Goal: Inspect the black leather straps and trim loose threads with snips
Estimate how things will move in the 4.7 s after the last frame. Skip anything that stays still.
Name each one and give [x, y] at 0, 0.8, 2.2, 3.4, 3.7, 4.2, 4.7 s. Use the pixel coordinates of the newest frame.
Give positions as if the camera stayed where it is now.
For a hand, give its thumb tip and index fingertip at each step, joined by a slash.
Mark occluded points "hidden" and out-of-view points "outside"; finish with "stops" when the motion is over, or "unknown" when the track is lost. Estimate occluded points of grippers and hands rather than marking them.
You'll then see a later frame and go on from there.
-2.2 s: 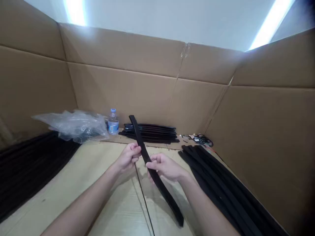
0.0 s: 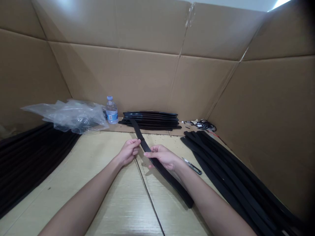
right hand: [145, 155]/[150, 154] [144, 148]/[148, 152] [146, 145]/[148, 147] [143, 153]/[150, 152] [147, 144]/[148, 148] [144, 149]/[150, 149] [145, 150]/[147, 146]

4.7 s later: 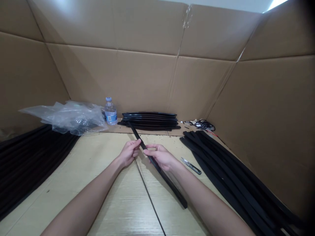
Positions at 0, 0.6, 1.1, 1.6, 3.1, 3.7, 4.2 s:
right hand: [144, 151]/[147, 146] [146, 146]/[148, 148] [145, 147]/[151, 148] [143, 153]/[145, 152] [142, 152]/[147, 152] [143, 148]/[146, 150] [146, 144]/[148, 146]

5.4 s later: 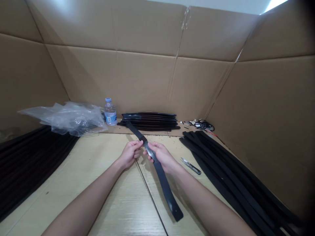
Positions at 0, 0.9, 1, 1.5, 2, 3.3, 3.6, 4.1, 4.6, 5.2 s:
black curved strap: [155, 159] [151, 160] [150, 160] [151, 159] [153, 159] [151, 161] [152, 159] [152, 159] [155, 153] [155, 152]
left hand: [142, 142]/[141, 147] [142, 142]/[140, 147] [143, 142]/[139, 148] [140, 140]/[139, 146] [143, 142]/[142, 147] [143, 143]/[141, 149] [144, 143]/[139, 148] [145, 143]/[144, 148] [149, 141]/[147, 145] [147, 138]/[147, 143]
right hand: [147, 144]/[149, 147] [144, 147]/[145, 148] [143, 148]/[145, 151] [145, 146]/[146, 148] [146, 144]/[148, 149] [142, 149]/[147, 151] [146, 145]/[150, 148] [142, 150]/[149, 150] [151, 137]/[151, 143] [153, 136]/[152, 144]

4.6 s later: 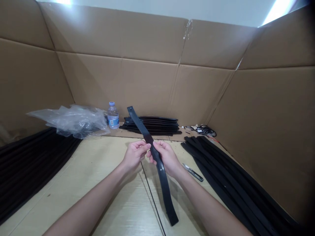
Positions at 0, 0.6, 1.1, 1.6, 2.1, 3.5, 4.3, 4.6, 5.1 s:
black curved strap: [157, 158] [157, 157] [153, 160] [154, 161] [153, 158] [154, 159] [154, 162] stops
left hand: [151, 145]/[149, 149] [149, 142]/[149, 147] [148, 146]/[147, 148] [144, 144]/[142, 151] [142, 144]/[140, 148] [144, 145]/[139, 150] stops
right hand: [154, 142]/[153, 148] [155, 140]/[155, 148] [148, 152]/[148, 148] [148, 150]/[149, 157] [151, 147]/[153, 152] [149, 148]/[152, 152] [147, 151]/[147, 153] [147, 158]/[151, 154] [146, 154]/[147, 155]

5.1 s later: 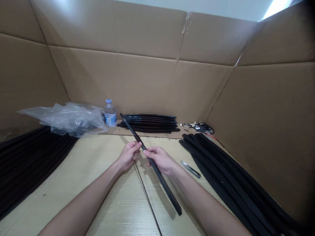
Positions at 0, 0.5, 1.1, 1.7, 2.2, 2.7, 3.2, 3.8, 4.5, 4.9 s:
black curved strap: [151, 160] [152, 160] [152, 159] [154, 160] [151, 160] [149, 157] [152, 157] [151, 158] [146, 156] [140, 159]
right hand: [143, 152]/[145, 153] [145, 149]/[145, 148] [145, 148]/[149, 151] [145, 149]/[152, 148] [144, 153]/[145, 156] [145, 148]/[147, 150] [147, 144]/[148, 149] [144, 149]/[150, 151] [144, 151]/[141, 152] [139, 155]/[136, 158]

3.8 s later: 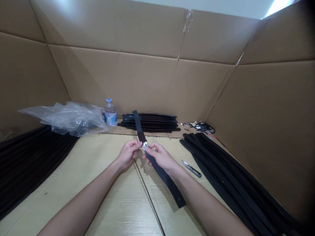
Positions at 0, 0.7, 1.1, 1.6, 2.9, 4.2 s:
black curved strap: [151, 157] [146, 156] [141, 159] [143, 158] [148, 153] [149, 159]
left hand: [142, 143]/[137, 149] [140, 145]/[141, 144] [142, 144]/[140, 143] unknown
right hand: [145, 149]/[150, 150] [144, 150]/[142, 151] [140, 155]/[137, 157] [141, 152]/[139, 154] [146, 147]/[145, 154] [142, 158]/[145, 154]

